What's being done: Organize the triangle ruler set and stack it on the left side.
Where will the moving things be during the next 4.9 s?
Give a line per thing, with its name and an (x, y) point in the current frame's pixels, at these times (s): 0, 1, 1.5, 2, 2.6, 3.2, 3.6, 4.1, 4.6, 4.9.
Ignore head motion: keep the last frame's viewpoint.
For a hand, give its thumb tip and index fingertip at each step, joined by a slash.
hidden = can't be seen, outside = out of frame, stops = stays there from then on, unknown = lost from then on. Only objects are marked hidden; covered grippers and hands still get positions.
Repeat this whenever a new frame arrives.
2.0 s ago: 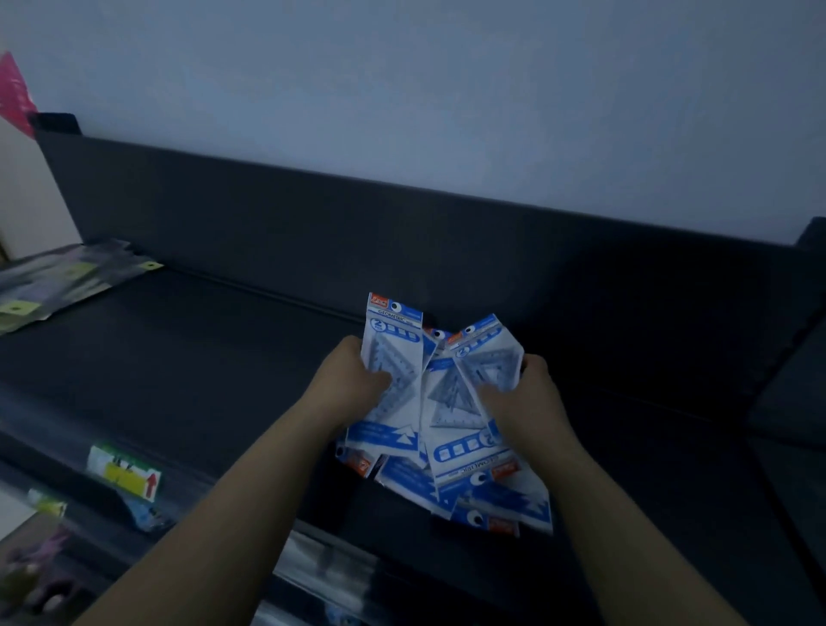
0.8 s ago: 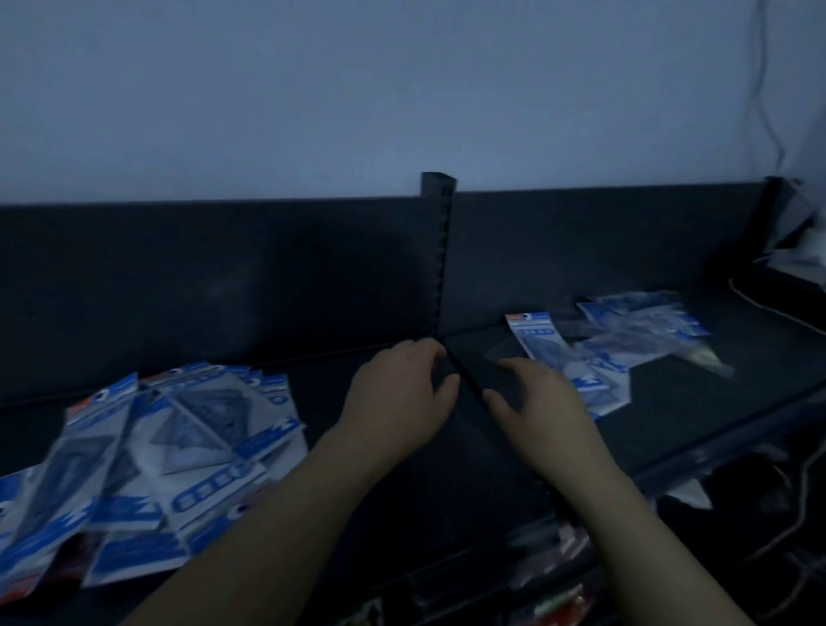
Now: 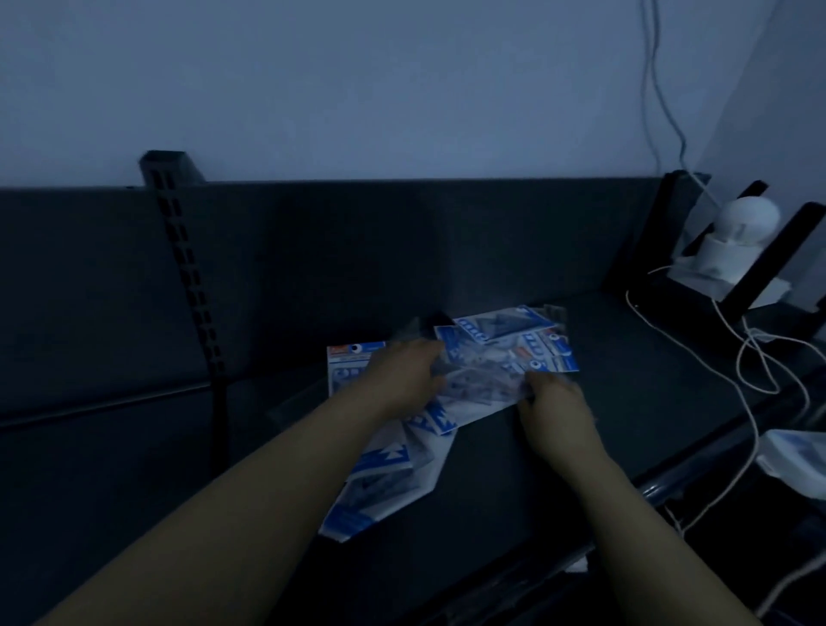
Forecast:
straight rulers in clear sleeves: (432, 370) (420, 357) (430, 353) (479, 350) (450, 339) (448, 346) (468, 375) (450, 374) (268, 390) (19, 495)
clear rulers with yellow labels: hidden (545, 382) (572, 383) (566, 372) (563, 380) (572, 384) (637, 365) (496, 385) (315, 372) (55, 467)
left hand: (446, 376)/(442, 345) (429, 369)/(418, 359) (445, 355)/(442, 356) (489, 353)/(490, 351) (455, 347)/(457, 345) (460, 356)/(465, 354) (485, 364)/(490, 363) (472, 368)/(485, 352) (291, 369)/(303, 360) (27, 470)/(41, 448)
right hand: (528, 397)/(525, 402) (539, 383)/(558, 358) (578, 386)/(577, 385) (575, 375)/(582, 368) (576, 385)/(591, 371) (553, 387)/(573, 400) (640, 371)/(640, 396) (498, 398)/(494, 411) (328, 374)/(333, 390) (81, 455)/(86, 470)

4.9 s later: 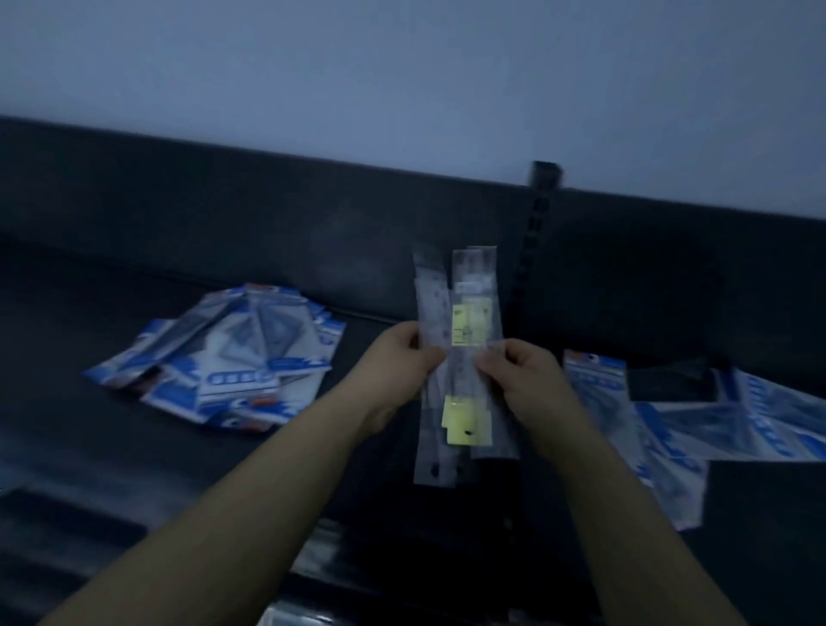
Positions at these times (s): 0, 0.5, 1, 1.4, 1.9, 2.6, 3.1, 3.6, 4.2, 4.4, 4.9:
straight rulers in clear sleeves: (434, 361) (42, 336) outside outside outside outside outside hidden hidden hidden hidden
clear rulers with yellow labels: (476, 352) (92, 329) outside outside outside outside outside hidden hidden hidden hidden
left hand: (445, 349)/(455, 339) (35, 333)/(56, 329) outside outside outside outside outside (78, 330)/(128, 310) (361, 352)/(388, 339) (440, 372)/(455, 363) (608, 421)/(609, 374)
right hand: (475, 352)/(469, 364) (61, 327)/(97, 351) outside outside outside outside outside (109, 356)/(155, 341) (396, 412)/(425, 413) (489, 443)/(511, 453) (669, 463)/(692, 442)

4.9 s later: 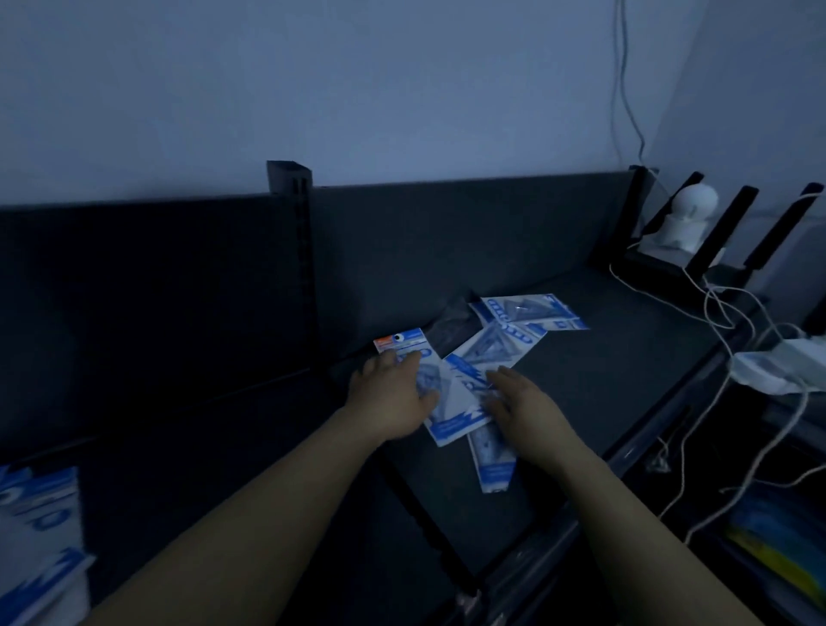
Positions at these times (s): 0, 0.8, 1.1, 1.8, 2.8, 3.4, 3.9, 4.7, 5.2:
blue triangle ruler pack: (430, 385) (405, 365) (437, 402) (457, 400) (17, 486) outside outside outside outside
blue triangle ruler pack: (490, 351) (490, 378) (501, 379) (528, 389) (199, 426) outside outside outside outside
large blue triangle ruler pack: (492, 449) (492, 449) (492, 449) (506, 443) (101, 536) outside outside outside outside
left hand: (438, 390)/(416, 348) (405, 378)/(403, 374) (437, 406)/(441, 408) (446, 431)/(449, 415) (43, 520)/outside outside outside outside (167, 522)/(205, 460)
right hand: (488, 395)/(488, 369) (503, 377)/(498, 370) (510, 394)/(527, 389) (527, 414)/(534, 408) (217, 438)/(199, 431) outside outside outside (259, 554)/(302, 472)

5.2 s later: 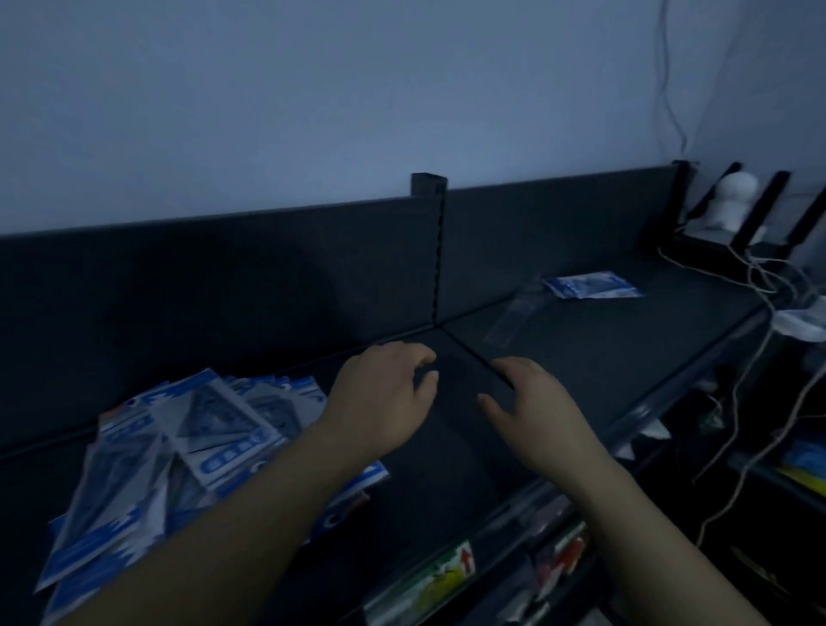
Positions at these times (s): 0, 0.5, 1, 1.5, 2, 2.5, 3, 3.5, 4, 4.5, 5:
single clear ruler in sleeve: (514, 316) (514, 316) (514, 316) (498, 316) (510, 309) (499, 310) (479, 299) (482, 315) (398, 363) outside hidden
bunch of clear sleeved rulers: (527, 307) (527, 307) (527, 307) (528, 312) (546, 323) (524, 329) (539, 317) (554, 321) (441, 337) outside hidden
left hand: (435, 365)/(434, 344) (531, 325)/(523, 326) (515, 330)/(504, 326) (501, 334)/(485, 333) (524, 334)/(500, 314) (498, 336)/(491, 335) (477, 325)/(479, 332) (478, 323)/(483, 333) (414, 376)/(407, 377) outside unknown
right hand: (476, 390)/(485, 355) (584, 346)/(582, 327) (559, 319)/(551, 313) (548, 333)/(526, 321) (596, 321)/(588, 320) (549, 332)/(539, 312) (558, 342)/(562, 329) (554, 322)/(553, 326) (440, 339)/(441, 341) (25, 542)/(42, 544) unknown

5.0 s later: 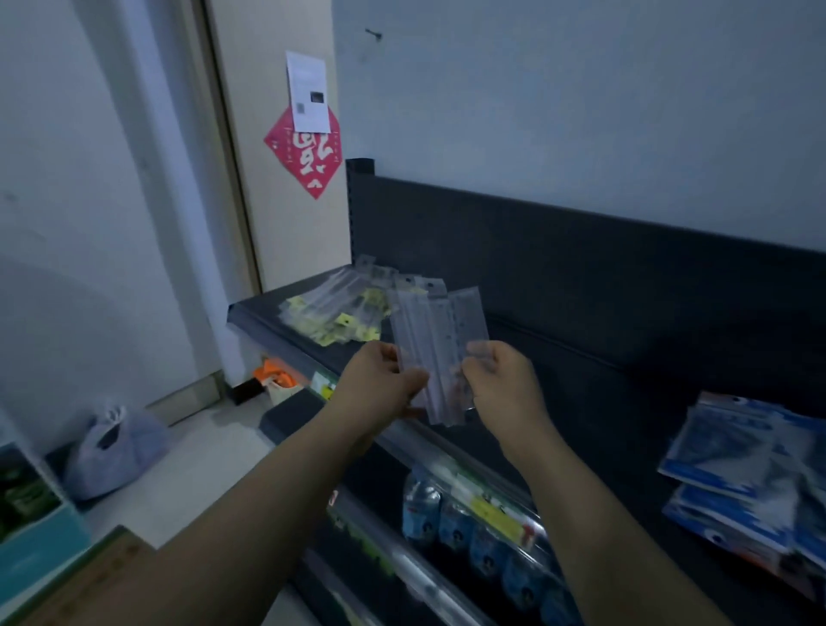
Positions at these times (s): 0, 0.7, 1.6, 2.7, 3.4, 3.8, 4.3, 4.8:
single clear ruler in sleeve: (410, 346) (339, 283) (323, 276) hidden hidden hidden hidden hidden
bunch of clear sleeved rulers: (452, 351) (371, 289) (362, 292) stops
left hand: (425, 370)/(410, 362) (342, 294)/(336, 289) (374, 285)/(381, 280) outside outside unknown
right hand: (469, 361)/(466, 347) (381, 295)/(378, 289) (392, 289)/(406, 279) outside unknown

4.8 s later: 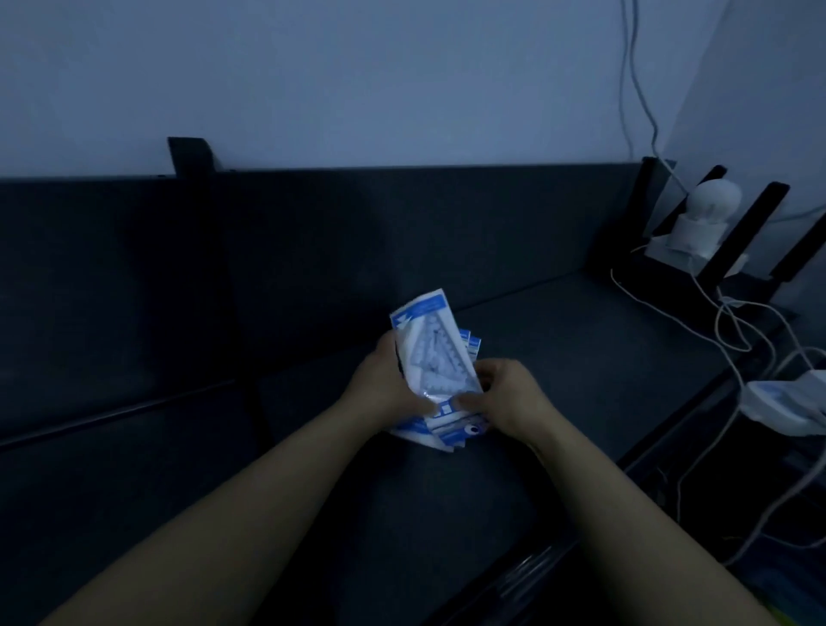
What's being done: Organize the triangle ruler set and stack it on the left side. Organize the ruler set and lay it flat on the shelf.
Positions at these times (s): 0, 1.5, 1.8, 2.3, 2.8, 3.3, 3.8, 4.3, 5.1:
small bunch of blue triangle ruler packs: (436, 368) outside outside outside outside hidden hidden hidden hidden
left hand: (441, 410)/(406, 339) outside outside outside unknown
right hand: (455, 404)/(457, 381) (77, 467)/(78, 460) outside outside unknown

